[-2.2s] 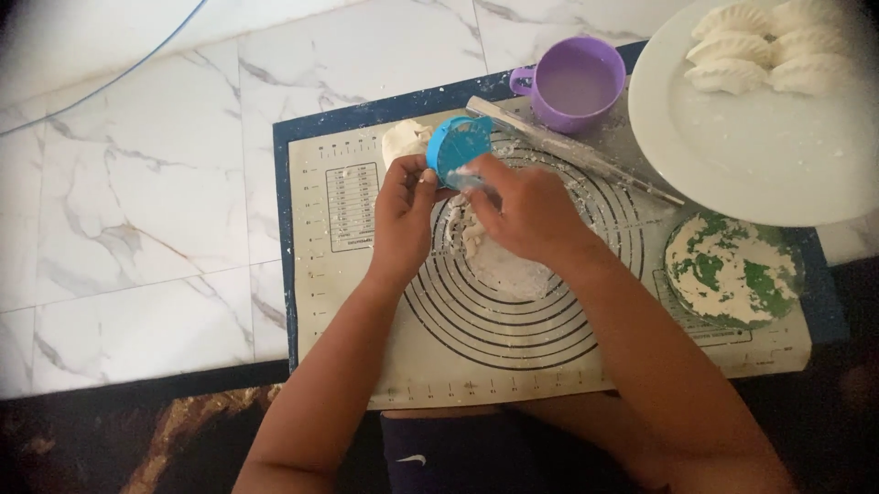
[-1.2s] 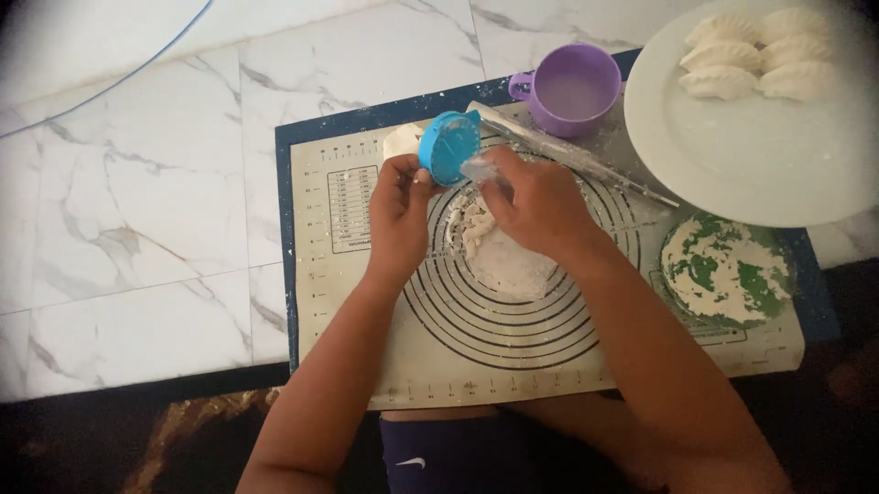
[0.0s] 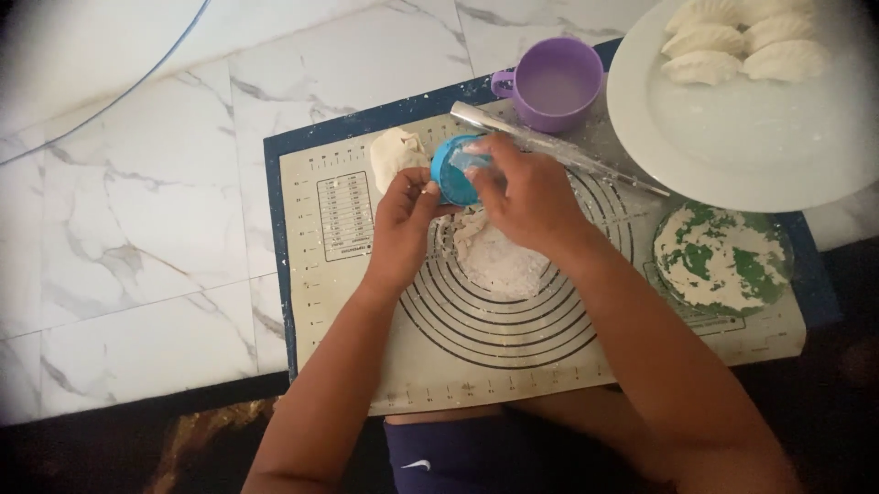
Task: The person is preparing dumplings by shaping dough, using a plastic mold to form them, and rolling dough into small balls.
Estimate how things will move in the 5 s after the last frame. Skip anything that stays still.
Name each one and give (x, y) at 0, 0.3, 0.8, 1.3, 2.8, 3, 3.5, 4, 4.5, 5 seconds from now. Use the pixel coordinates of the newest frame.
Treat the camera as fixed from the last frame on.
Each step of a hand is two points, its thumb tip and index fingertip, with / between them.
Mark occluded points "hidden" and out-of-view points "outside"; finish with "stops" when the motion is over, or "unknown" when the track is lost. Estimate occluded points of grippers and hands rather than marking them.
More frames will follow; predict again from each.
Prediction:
blue plastic dumpling mold: (457, 169) (455, 170) (451, 168) (456, 170) (449, 160) (456, 169) (453, 175) (437, 180) (434, 187) (429, 189)
clear plastic knife: (477, 159) (471, 173) (469, 174) (474, 163) (523, 207) (475, 168) (470, 206) (475, 162) (469, 169) (466, 173)
left hand: (430, 185)/(439, 176) (430, 186)/(440, 177) (427, 183)/(437, 177) (433, 183)/(444, 179) (425, 182)/(433, 173) (434, 187)/(443, 176) (420, 184)/(429, 177) (392, 174)/(425, 161) (431, 185)/(438, 174) (430, 183)/(430, 174)
right hand: (477, 174)/(476, 155) (465, 186)/(462, 168) (471, 186)/(468, 173) (472, 171)/(473, 156) (470, 196)/(455, 189) (467, 176)/(469, 166) (466, 213)/(451, 203) (478, 173)/(480, 154) (472, 178)/(472, 172) (467, 181)/(467, 172)

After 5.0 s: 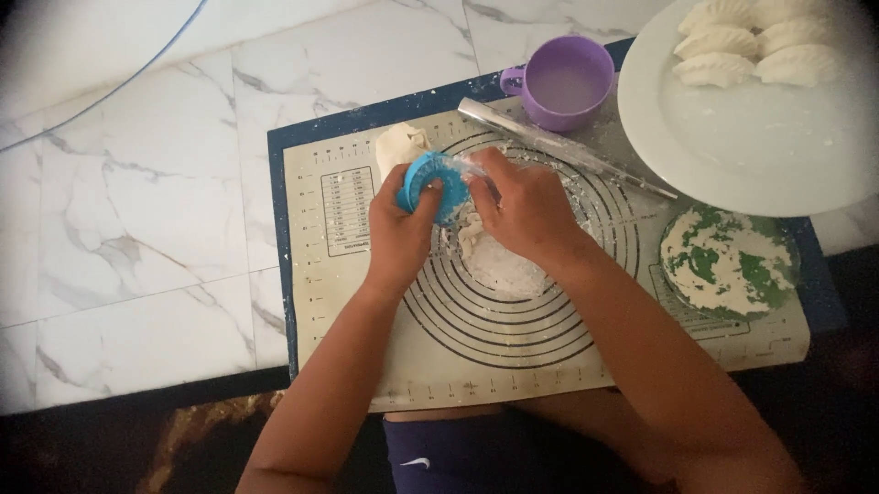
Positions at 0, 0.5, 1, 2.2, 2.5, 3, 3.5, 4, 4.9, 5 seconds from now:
blue plastic dumpling mold: (434, 185) (432, 182) (433, 187) (440, 188) (440, 192) (435, 186) (435, 186) (439, 190) (415, 183) (413, 181)
clear plastic knife: (472, 170) (476, 167) (474, 173) (480, 168) (477, 171) (477, 177) (469, 184) (462, 176) (464, 185) (464, 187)
left hand: (436, 179)/(435, 170) (432, 181)/(427, 168) (433, 187)/(428, 170) (441, 188)/(437, 173) (442, 192)/(438, 178) (440, 186)/(435, 173) (440, 192)/(434, 174) (444, 196)/(436, 177) (417, 185)/(405, 169) (412, 183)/(400, 169)
right hand: (473, 178)/(473, 169) (472, 176)/(476, 165) (472, 179)/(474, 173) (475, 179)/(479, 168) (470, 176)/(477, 168) (469, 185)/(477, 173) (464, 187)/(468, 179) (471, 179)/(470, 177) (459, 201)/(463, 183) (457, 203)/(459, 185)

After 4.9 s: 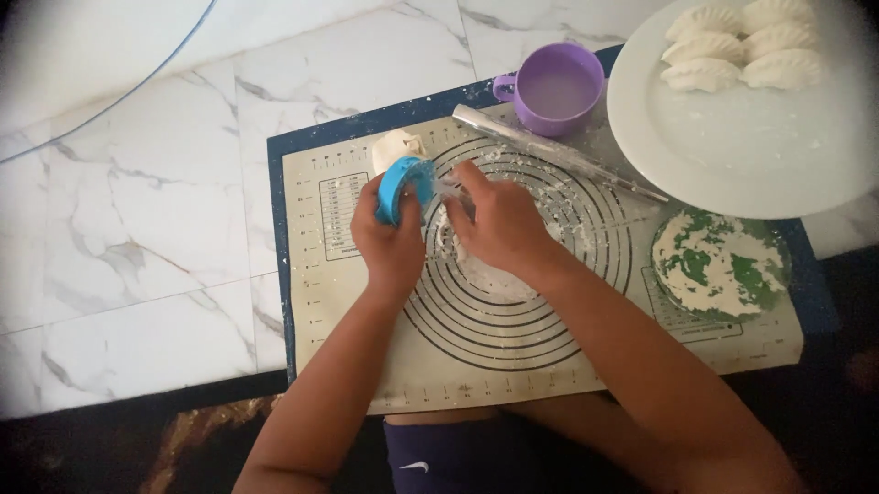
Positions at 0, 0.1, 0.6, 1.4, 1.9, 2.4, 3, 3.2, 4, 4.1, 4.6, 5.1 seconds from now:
blue plastic dumpling mold: (407, 188) (405, 186) (410, 181) (409, 185) (405, 184) (413, 184) (419, 187) (423, 186) (420, 186) (417, 188) (429, 199) (424, 193)
clear plastic knife: (455, 189) (454, 191) (460, 184) (454, 182) (454, 178) (456, 175) (457, 183) (459, 184) (447, 207) (445, 200) (450, 207) (502, 172)
left hand: (409, 189)/(397, 174) (404, 187)/(392, 174) (406, 187)/(396, 176) (404, 188)/(390, 184) (398, 189)/(384, 185) (408, 192)/(391, 184) (420, 195)/(405, 184) (422, 191)/(411, 183) (395, 191)/(406, 184) (392, 191)/(401, 184) (444, 210)/(423, 201) (403, 186)/(410, 180)
right hand: (449, 205)/(453, 188) (447, 207)/(449, 189) (453, 196)/(456, 177) (450, 193)/(456, 179) (453, 185)/(455, 174) (450, 187)/(457, 172) (448, 192)/(453, 178) (448, 192)/(456, 179) (441, 214)/(442, 203) (448, 211)/(449, 201) (445, 209)/(454, 205) (503, 183)/(504, 162)

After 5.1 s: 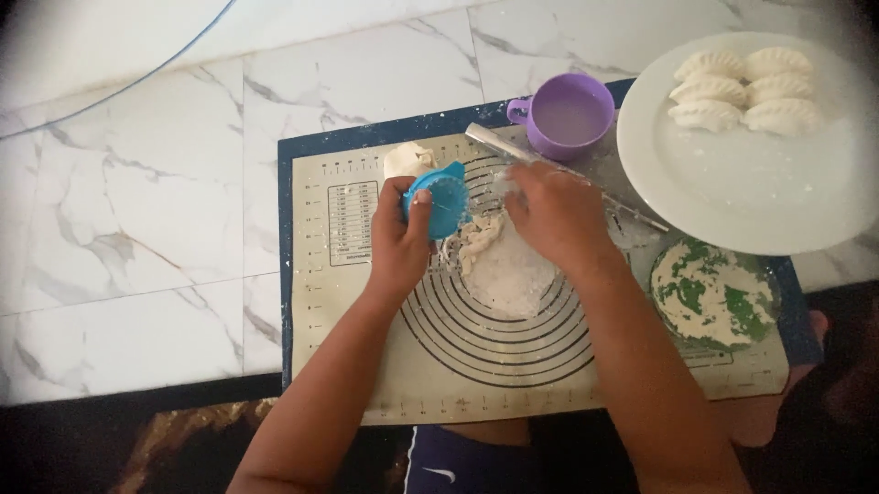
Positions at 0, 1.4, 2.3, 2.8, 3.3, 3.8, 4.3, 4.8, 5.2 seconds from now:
blue plastic dumpling mold: (437, 200) (452, 206) (447, 199) (388, 170) (321, 174) (273, 165) (274, 171) (284, 170) (351, 169)
clear plastic knife: (511, 185) (568, 219) stops
left hand: (418, 192)/(423, 187) (453, 210)/(446, 180) (441, 212)/(429, 192) (381, 179)/(370, 166) (312, 175)/(297, 161) (255, 166)/(244, 163) (256, 170)/(248, 169) (269, 169)/(259, 163) (339, 167)/(329, 153)
right hand: (512, 196)/(513, 176) (471, 199)/(462, 187) (470, 212)/(475, 173) (472, 228)/(473, 180) (445, 261)/(451, 249) (438, 252)/(439, 235) (355, 191)/(360, 180) (351, 184)/(358, 180) (488, 239)/(485, 228)

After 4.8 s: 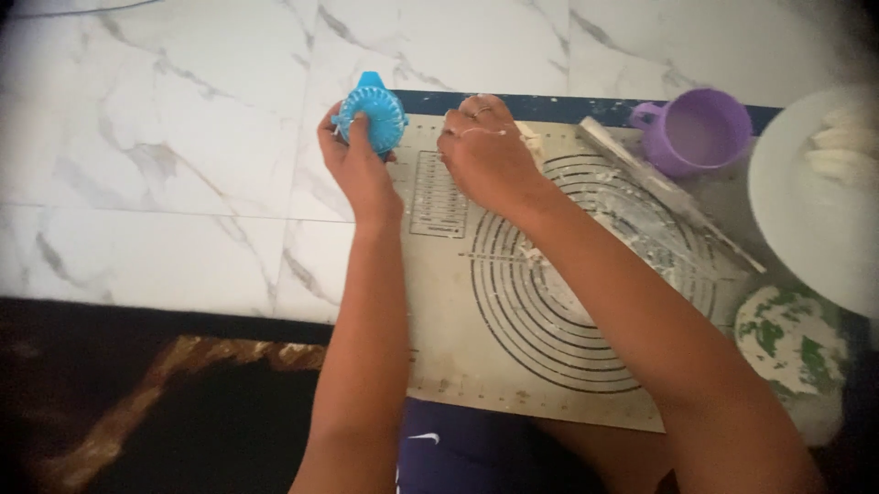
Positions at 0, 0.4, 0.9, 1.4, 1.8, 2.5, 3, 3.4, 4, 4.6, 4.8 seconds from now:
blue plastic dumpling mold: (371, 118) (441, 135) (436, 146) (433, 144) (442, 143) (447, 140) stops
small piece of dough: hidden hidden hidden (530, 158) (571, 205) (549, 221) (549, 218) (547, 183) (528, 205) (603, 191) (565, 207)
left hand: (359, 114)/(344, 105) (431, 130)/(420, 111) (427, 145)/(406, 125) (446, 137)/(440, 110) (454, 135)/(448, 109) (457, 132)/(453, 109) stops
right hand: (443, 151)/(450, 149) (579, 241)/(578, 229) (512, 184)/(554, 140) (521, 172)/(542, 132) (563, 230)/(570, 190) (536, 225)/(555, 209) (540, 216)/(554, 199) (533, 181)/(555, 159) (526, 196)/(535, 180) (585, 188)/(603, 179) (561, 201)/(574, 180)

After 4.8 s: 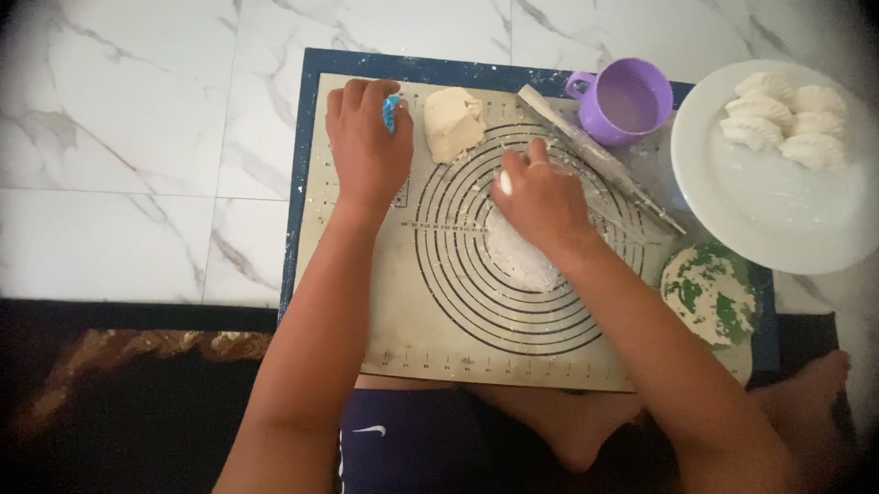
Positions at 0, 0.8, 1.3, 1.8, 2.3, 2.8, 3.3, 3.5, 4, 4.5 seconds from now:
small piece of dough: (507, 182) (463, 197) (453, 213) (489, 156) (485, 168) (516, 150) (498, 173) (480, 201) (531, 157) (541, 170)
right hand: (503, 177)/(514, 157) (462, 197)/(469, 171) (451, 215)/(463, 195) (480, 161)/(491, 135) (474, 176)/(484, 154) (532, 129)/(510, 123) (493, 197)/(489, 159) (481, 222)/(476, 180) (538, 143)/(520, 127) (559, 121)/(532, 141)

